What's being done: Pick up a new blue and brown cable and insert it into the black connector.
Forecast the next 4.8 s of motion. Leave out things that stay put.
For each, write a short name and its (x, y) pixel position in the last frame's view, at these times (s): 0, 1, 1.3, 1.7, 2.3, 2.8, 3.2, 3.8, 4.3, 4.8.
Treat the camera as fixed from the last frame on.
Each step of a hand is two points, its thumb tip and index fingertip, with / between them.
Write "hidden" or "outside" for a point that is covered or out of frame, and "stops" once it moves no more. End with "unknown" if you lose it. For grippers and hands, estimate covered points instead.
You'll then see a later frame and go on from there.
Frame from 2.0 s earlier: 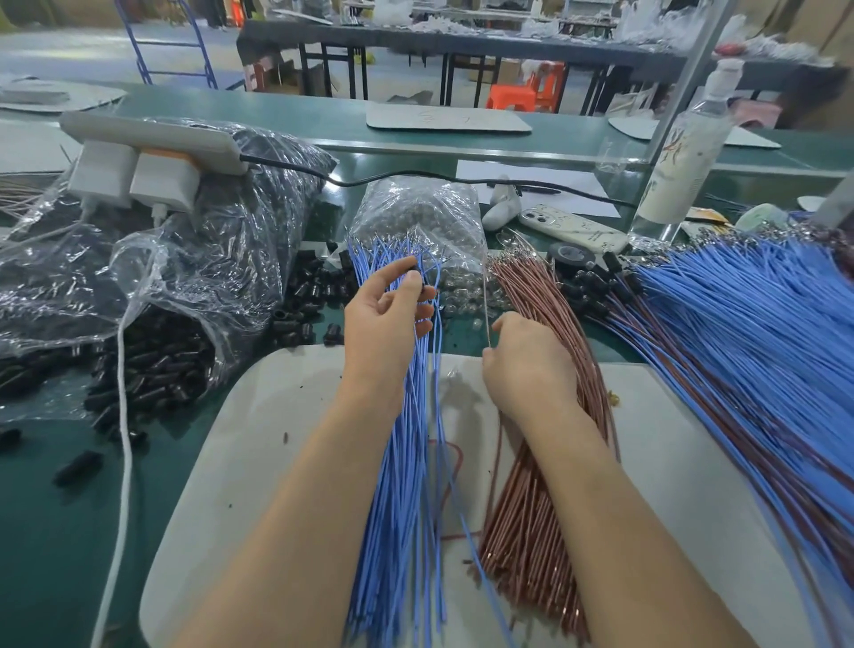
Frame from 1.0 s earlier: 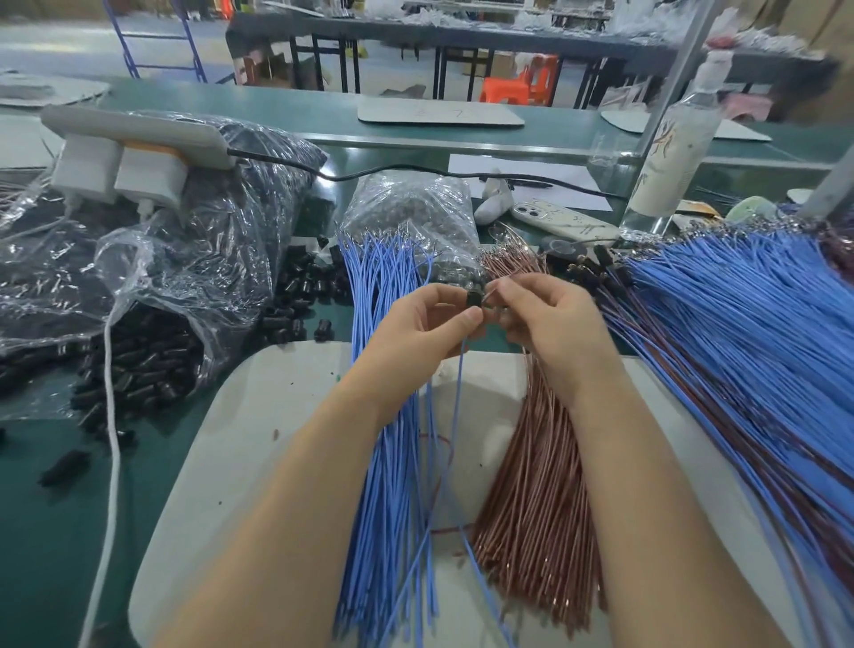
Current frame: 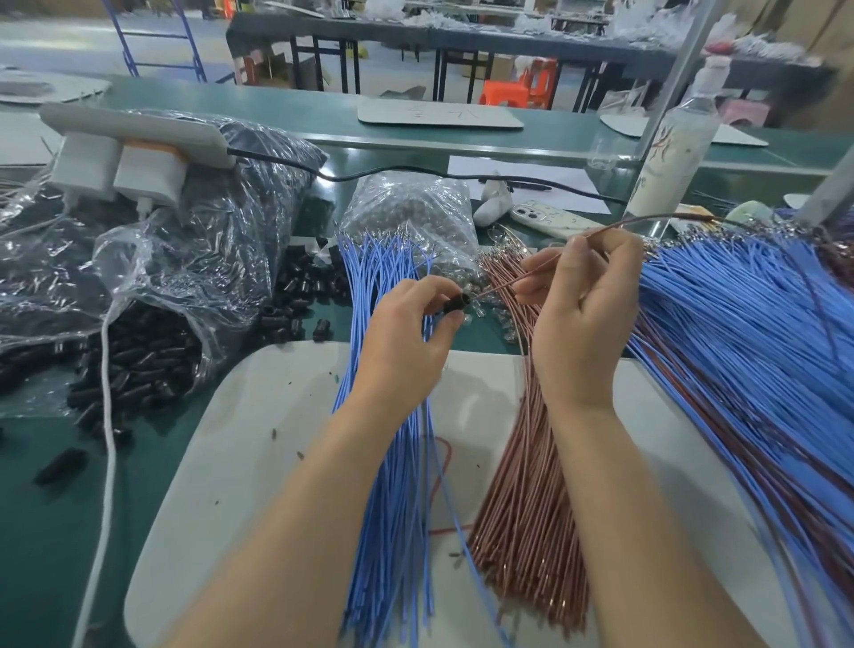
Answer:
black connector: (455, 303) (470, 293) (460, 284) (471, 270) (388, 264) (437, 274) (434, 274) (438, 273) (436, 272) (441, 280)
brown cable: (654, 216) (606, 275) (598, 297) (620, 287) (393, 376) (437, 445) (440, 451) (435, 444) (431, 449) (442, 450)
blue cable: (402, 461) hidden hidden hidden hidden (426, 446) (432, 431) (437, 457) (441, 462) (443, 477)
left hand: (458, 310)/(463, 296) (470, 300)/(472, 282) (462, 290)/(462, 269) (476, 274)/(479, 255) (391, 271)/(408, 276) (440, 284)/(441, 280) (436, 282)/(437, 276) (439, 282)/(439, 272) (436, 279)/(439, 271) (441, 289)/(445, 277)
right hand: (580, 235)/(573, 242) (518, 238)/(497, 239) (498, 252)/(478, 265) (486, 237)/(485, 253) (370, 552)/(351, 558) (428, 329)/(438, 343) (426, 314)/(423, 344) (430, 319)/(421, 333) (427, 327)/(414, 341) (441, 307)/(435, 323)

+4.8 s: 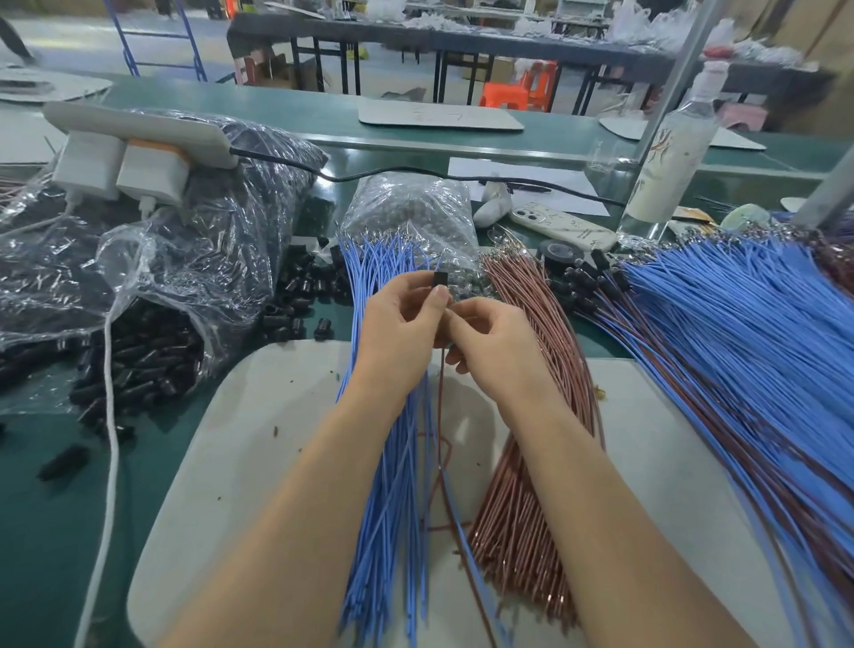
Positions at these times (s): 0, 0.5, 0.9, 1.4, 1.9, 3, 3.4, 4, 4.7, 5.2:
black connector: (440, 279) (453, 282) (466, 300) (454, 285) (471, 288) stops
brown cable: (440, 448) (437, 446) (434, 452) (433, 453) (432, 457) (432, 466) (422, 462) (418, 463) (416, 458) (433, 462)
blue cable: (442, 474) (426, 453) hidden hidden hidden hidden hidden hidden hidden (427, 455)
left hand: (441, 288)/(444, 276) (450, 296)/(460, 276) (470, 316)/(480, 292) (458, 299)/(466, 280) (452, 308)/(464, 278) (467, 308)/(477, 330) (466, 304)/(468, 341) (467, 306)/(485, 319) (460, 306)/(478, 325) (458, 308)/(465, 315)
right hand: (440, 306)/(434, 322) (445, 311)/(445, 314) (469, 318)/(459, 315) (455, 319)/(448, 315) (457, 292)/(459, 280) (471, 275)/(478, 270) (458, 285)/(466, 288) (493, 267)/(487, 269) (487, 280)/(485, 282) (455, 291)/(459, 303)

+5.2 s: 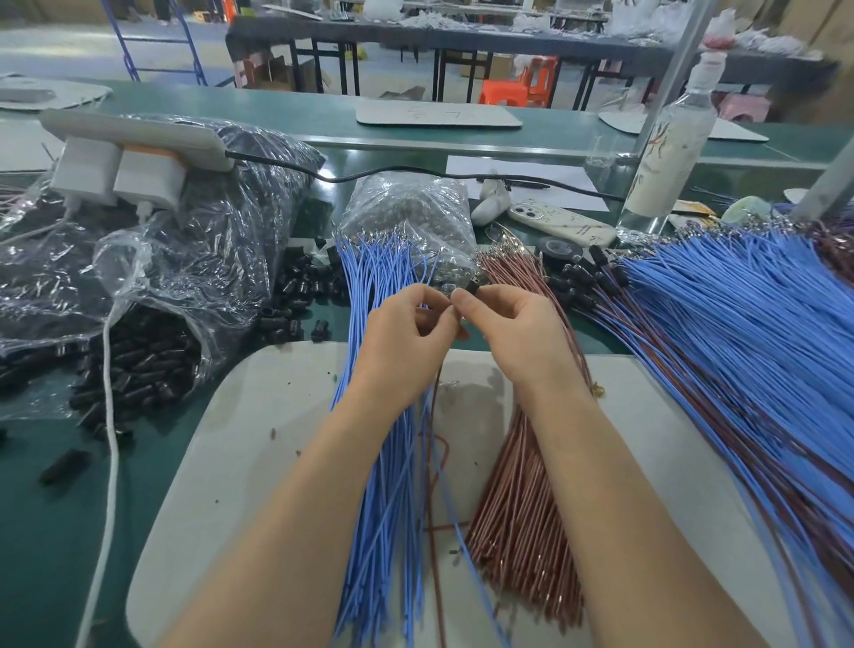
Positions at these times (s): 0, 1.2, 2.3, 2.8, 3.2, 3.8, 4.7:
black connector: (471, 289) (436, 288) (462, 300) (462, 300) (444, 294) (461, 283) (461, 287)
blue cable: (426, 454) (434, 436) (421, 448) (420, 448) (428, 435) (427, 437) (422, 444)
left hand: (454, 307)/(461, 313) (447, 298)/(449, 278) (464, 313)/(470, 295) (466, 313)/(472, 295) (453, 308)/(454, 288) (437, 300)/(452, 296) (441, 305)/(447, 310)
right hand: (451, 290)/(455, 302) (453, 292)/(433, 286) (467, 314)/(453, 325) (470, 312)/(455, 325) (460, 302)/(448, 289) (450, 289)/(451, 275) (447, 295)/(449, 282)

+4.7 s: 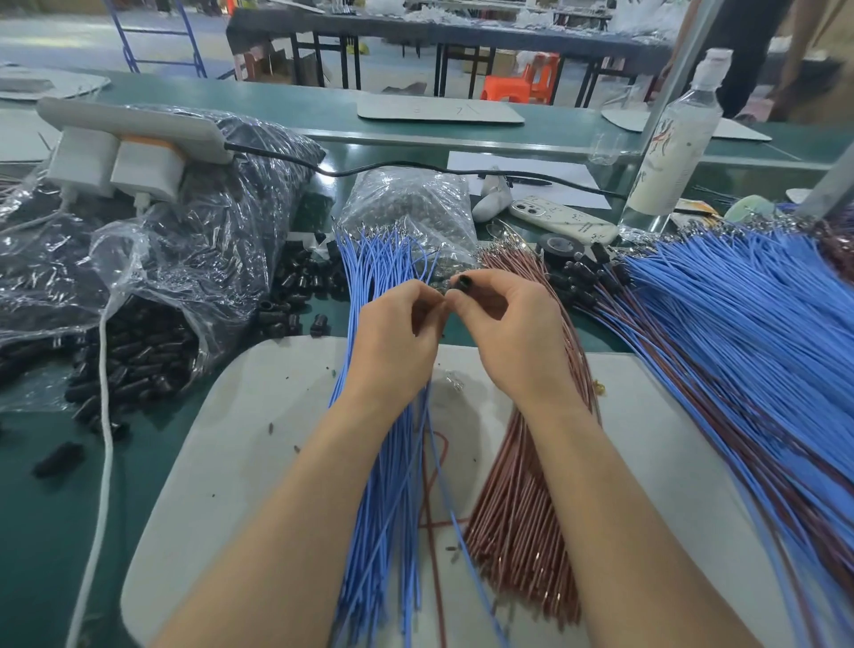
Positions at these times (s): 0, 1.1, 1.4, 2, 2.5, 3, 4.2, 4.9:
black connector: (462, 283) (420, 266) (423, 269) (436, 288) (441, 288) (428, 295) (437, 300) (453, 304)
brown cable: (426, 461) (434, 450) (431, 449) (430, 459) (431, 458) (437, 469) (442, 478) (439, 471)
left hand: (441, 301)/(447, 306) (440, 279)/(428, 254) (427, 275)/(429, 252) (436, 297)/(449, 279) (434, 315)/(436, 267) (423, 310)/(436, 319) (424, 303)/(431, 317) (452, 314)/(465, 306)
right hand: (447, 290)/(450, 277) (463, 363)/(460, 354) (479, 320)/(458, 316) (473, 311)/(466, 302) (426, 299)/(441, 284) (421, 305)/(432, 289) (459, 295)/(448, 292) (470, 298)/(464, 290)

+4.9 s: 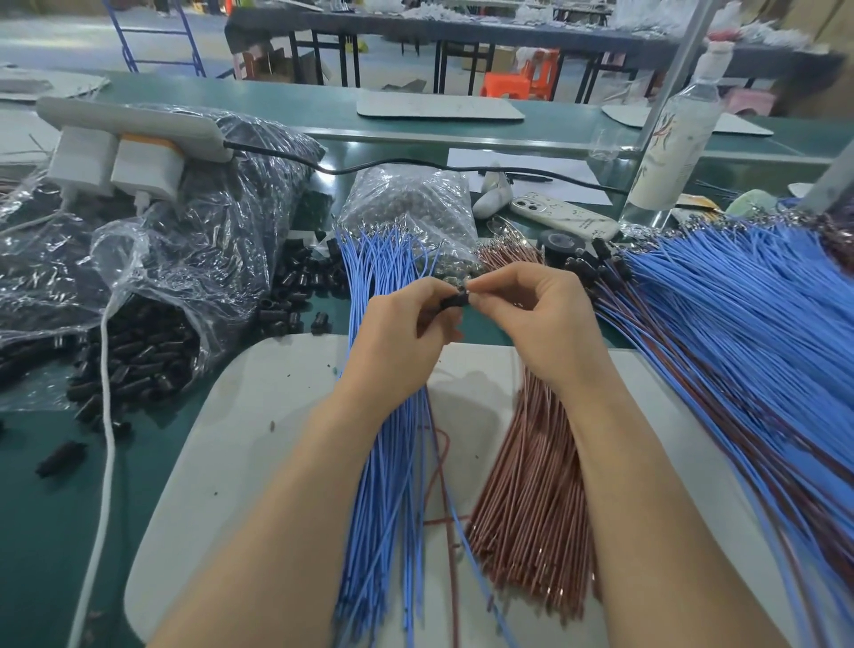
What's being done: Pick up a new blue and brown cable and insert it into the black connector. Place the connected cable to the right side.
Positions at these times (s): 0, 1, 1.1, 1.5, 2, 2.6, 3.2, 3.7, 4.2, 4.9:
black connector: (454, 301) outside hidden hidden hidden hidden hidden hidden hidden hidden
brown cable: (442, 468) (510, 372) (604, 229) (713, 409) (706, 393) hidden hidden hidden hidden hidden
blue cable: (414, 448) (477, 362) (590, 202) (705, 410) (702, 379) hidden hidden hidden hidden hidden
black connector: hidden hidden hidden hidden hidden hidden hidden hidden (432, 221) (367, 264)
left hand: (453, 310)/(466, 302) outside outside (677, 323)/(674, 329) (665, 349)/(674, 363) (531, 226)/(532, 248) (227, 206)/(237, 203) (257, 213)/(263, 208) (433, 236)/(434, 221) (360, 253)/(360, 254)
right hand: (471, 294)/(465, 286) (476, 237)/(413, 257) (595, 220)/(517, 244) (732, 396)/(731, 400) (706, 374)/(708, 362) (505, 417)/(542, 437) (330, 290)/(315, 275) (320, 288)/(319, 269) (435, 197)/(439, 212) (390, 353)/(411, 368)

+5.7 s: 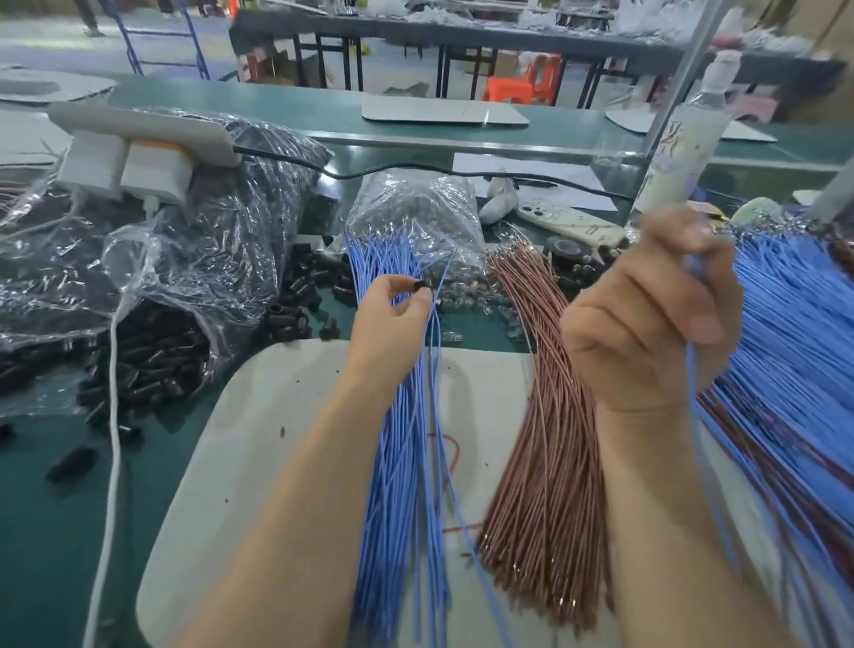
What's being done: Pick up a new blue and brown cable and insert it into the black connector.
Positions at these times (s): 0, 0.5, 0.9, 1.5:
black connector: (420, 286) (449, 283) (457, 286) (431, 284)
blue cable: (502, 325) (557, 256) (601, 263) (628, 243)
left hand: (423, 284)/(423, 285) (454, 290)/(454, 277) (460, 295)/(464, 285) (436, 291)/(435, 276)

